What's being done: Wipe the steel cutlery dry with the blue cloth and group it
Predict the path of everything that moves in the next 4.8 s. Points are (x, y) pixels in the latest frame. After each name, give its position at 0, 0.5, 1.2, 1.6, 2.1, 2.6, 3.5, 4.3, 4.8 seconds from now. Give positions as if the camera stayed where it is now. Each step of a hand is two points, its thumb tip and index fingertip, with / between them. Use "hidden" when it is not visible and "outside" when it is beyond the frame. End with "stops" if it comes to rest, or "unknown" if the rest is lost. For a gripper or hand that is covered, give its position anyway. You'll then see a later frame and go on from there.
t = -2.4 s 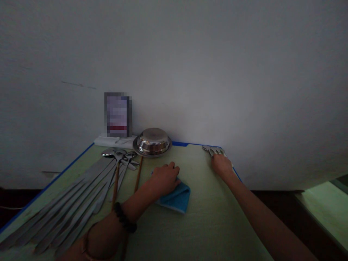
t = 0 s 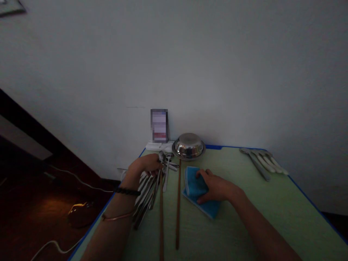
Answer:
blue cloth: (200, 191) (222, 181) (235, 123) (227, 147) (235, 134) (253, 127) (254, 133) (259, 146) (268, 179)
long steel spoon: (156, 183) (166, 174) (204, 144) (212, 156) (223, 150) (231, 154) (229, 152) (225, 160) (222, 166)
left hand: (163, 168)/(158, 173) (181, 150)/(181, 155) (211, 147)/(209, 163) (217, 159)/(213, 171) (221, 156)/(217, 165) (224, 162)/(217, 176) (221, 161)/(212, 174) unknown
right hand: (201, 205)/(197, 178) (221, 159)/(216, 163) (255, 137)/(220, 135) (221, 148)/(218, 142) (239, 132)/(233, 128) (248, 130)/(245, 127) (258, 129)/(248, 132) (255, 141)/(244, 138) (255, 179)/(249, 178)

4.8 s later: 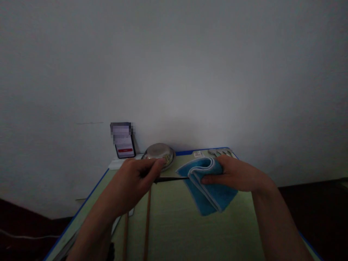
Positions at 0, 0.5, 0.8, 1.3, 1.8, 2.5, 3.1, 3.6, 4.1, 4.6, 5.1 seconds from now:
blue cloth: (207, 184) (208, 187) (204, 155) (219, 135) (214, 137) (195, 146) (215, 139) (204, 139) (222, 130) (201, 143) (228, 132)
long steel spoon: (177, 178) (178, 184) (178, 165) (198, 165) (195, 165) (194, 163) (194, 166) (193, 162) (185, 158) (194, 163) (199, 170)
left hand: (166, 164)/(156, 184) (170, 181)/(163, 193) (161, 169)/(154, 179) (190, 177)/(186, 185) (186, 175)/(183, 175) (190, 178)/(183, 191) (186, 180)/(180, 191) (184, 177)/(179, 185) (164, 174)/(161, 183) (182, 174)/(182, 181) (188, 188)/(184, 197)
right hand: (207, 183)/(205, 182) (205, 184)/(203, 184) (206, 150)/(204, 149) (224, 133)/(219, 133) (220, 133)/(216, 131) (208, 140)/(199, 141) (222, 134)/(218, 132) (217, 134)/(210, 132) (226, 129)/(222, 126) (207, 142)/(201, 140) (235, 130)/(228, 127)

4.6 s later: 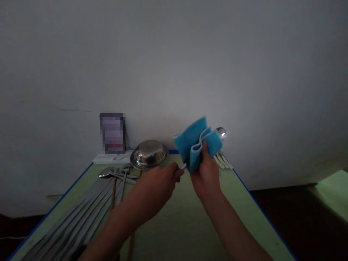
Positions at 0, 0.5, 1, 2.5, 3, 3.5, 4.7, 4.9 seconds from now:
blue cloth: (197, 144) (223, 135) (189, 146) hidden (205, 140) (191, 146) (182, 184) (176, 189)
long steel spoon: (189, 162) (194, 169) (188, 165) (187, 160) (182, 161) (185, 161) (150, 159) (148, 162)
left hand: (176, 173)/(175, 181) (182, 187)/(177, 196) (189, 178)/(181, 187) (178, 169)/(170, 182) (174, 169)/(163, 183) (181, 172)/(181, 179) (102, 127)/(117, 140) (110, 130)/(125, 143)
right hand: (203, 142)/(197, 141) (230, 133)/(223, 130) (204, 143)/(193, 144) unknown

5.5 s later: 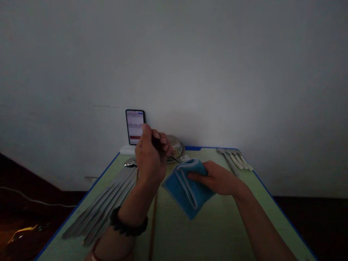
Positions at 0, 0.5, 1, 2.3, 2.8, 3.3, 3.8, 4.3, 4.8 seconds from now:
blue cloth: (189, 186) (194, 195) (192, 195) (192, 195) (192, 195) (192, 195) (192, 195) (192, 195) (185, 194)
long steel spoon: (173, 157) (171, 163) hidden hidden (228, 162) (228, 163) (229, 165) (228, 169) (228, 169)
left hand: (143, 123)/(155, 137) (138, 126)/(143, 136) (186, 146)/(196, 148) (208, 191)/(207, 178) (208, 192)/(207, 178) (208, 192)/(207, 179) (208, 192)/(207, 178) (203, 183)/(201, 176) (149, 167)/(144, 170)
right hand: (190, 177)/(202, 183) (197, 197)/(191, 178) (200, 170)/(192, 173) unknown

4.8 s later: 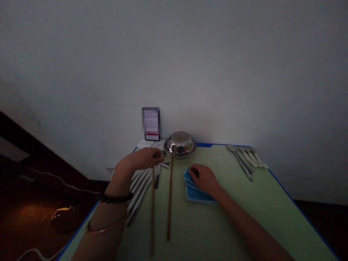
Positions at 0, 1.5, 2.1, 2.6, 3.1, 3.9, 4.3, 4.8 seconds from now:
blue cloth: (198, 187) (200, 180) (231, 142) (226, 136) (216, 145) (233, 141) (222, 144) (208, 179)
long steel spoon: hidden (138, 173) (164, 152) (198, 146) (205, 148) (214, 151) (198, 138) (199, 157)
left hand: (165, 159)/(161, 162) (154, 160)/(147, 170) (175, 151)/(172, 157) (201, 149)/(202, 156) (204, 150)/(207, 156) (206, 157)/(205, 164) (186, 138)/(182, 145) (199, 154)/(197, 160)
right hand: (190, 171)/(190, 173) (204, 178)/(199, 172) (244, 137)/(238, 137) (222, 135)/(211, 133) (220, 134)/(219, 137) (251, 129)/(238, 141) (228, 134)/(223, 131) (207, 170)/(208, 172)

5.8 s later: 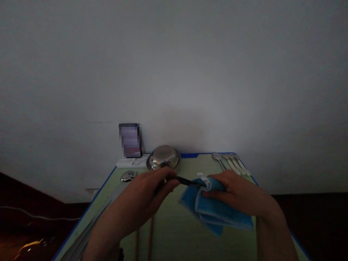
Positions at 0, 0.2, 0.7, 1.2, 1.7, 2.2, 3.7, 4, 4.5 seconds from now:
blue cloth: (214, 206) (208, 207) (206, 204) (201, 210) (211, 184) (216, 149) (205, 153) (191, 161) (202, 159)
long steel spoon: (187, 182) (186, 188) (185, 188) (182, 187) (177, 176) (201, 174) (188, 175) (179, 174) (188, 180)
left hand: (175, 183)/(175, 182) (182, 190)/(179, 196) (180, 188)/(173, 199) (188, 189)/(183, 201) (160, 172)/(153, 185) (195, 187)/(186, 200) (184, 187)/(171, 203) (179, 182)/(171, 196) (186, 193)/(182, 205)
right hand: (207, 193)/(213, 200) (197, 197)/(201, 202) (198, 194)/(204, 199) (189, 199)/(190, 199) (205, 178)/(209, 184) (223, 147)/(214, 149) (214, 149)/(207, 157) (196, 153)/(193, 153) (206, 152)/(201, 158)

